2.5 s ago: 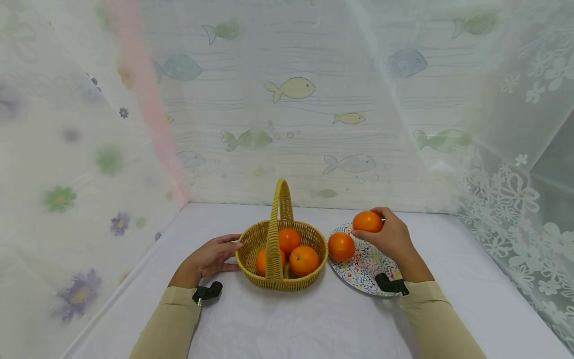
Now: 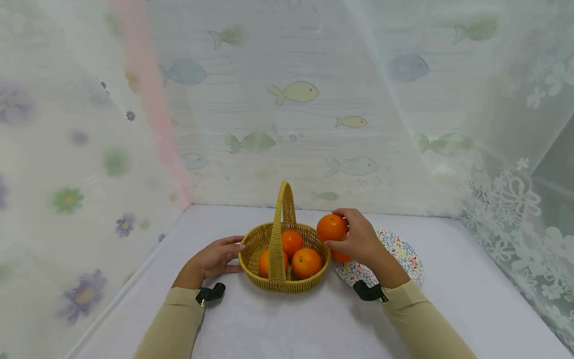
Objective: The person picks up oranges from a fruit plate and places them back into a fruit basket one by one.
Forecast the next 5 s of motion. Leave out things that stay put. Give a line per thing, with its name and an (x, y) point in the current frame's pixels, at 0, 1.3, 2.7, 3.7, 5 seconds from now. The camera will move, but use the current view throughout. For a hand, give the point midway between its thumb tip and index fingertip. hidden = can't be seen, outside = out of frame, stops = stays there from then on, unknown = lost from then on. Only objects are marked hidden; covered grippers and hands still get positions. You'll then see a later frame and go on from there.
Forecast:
orange: (332, 229) (312, 241) (310, 248) stops
right hand: (326, 228) (307, 240) (306, 247) (306, 250) (324, 237)

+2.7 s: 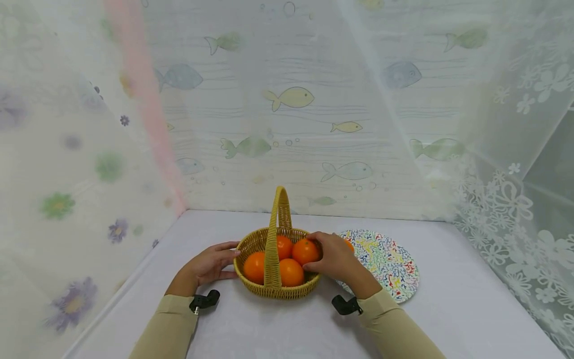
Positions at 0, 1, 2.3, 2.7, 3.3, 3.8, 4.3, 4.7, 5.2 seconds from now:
orange: (345, 248) (345, 248) (345, 248) (345, 248) (346, 245) (345, 242) (342, 235) (339, 234) (335, 232)
right hand: (302, 252) (302, 255) (320, 242) (332, 242) (338, 244) (337, 241) (336, 228) (331, 228) (326, 226)

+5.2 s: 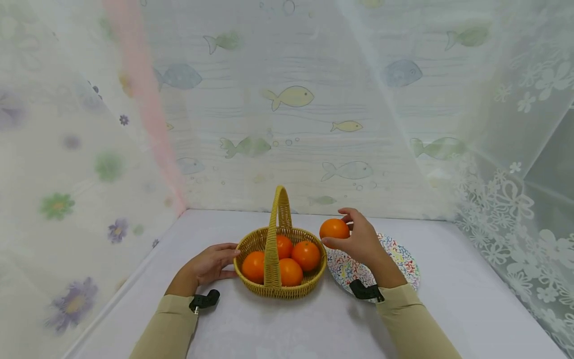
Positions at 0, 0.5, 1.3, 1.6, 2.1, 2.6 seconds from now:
orange: (335, 232) (321, 236) (308, 238) (298, 241) (289, 242) (288, 241)
right hand: (326, 226) (316, 233) (307, 237) (296, 240) (290, 238) (290, 236)

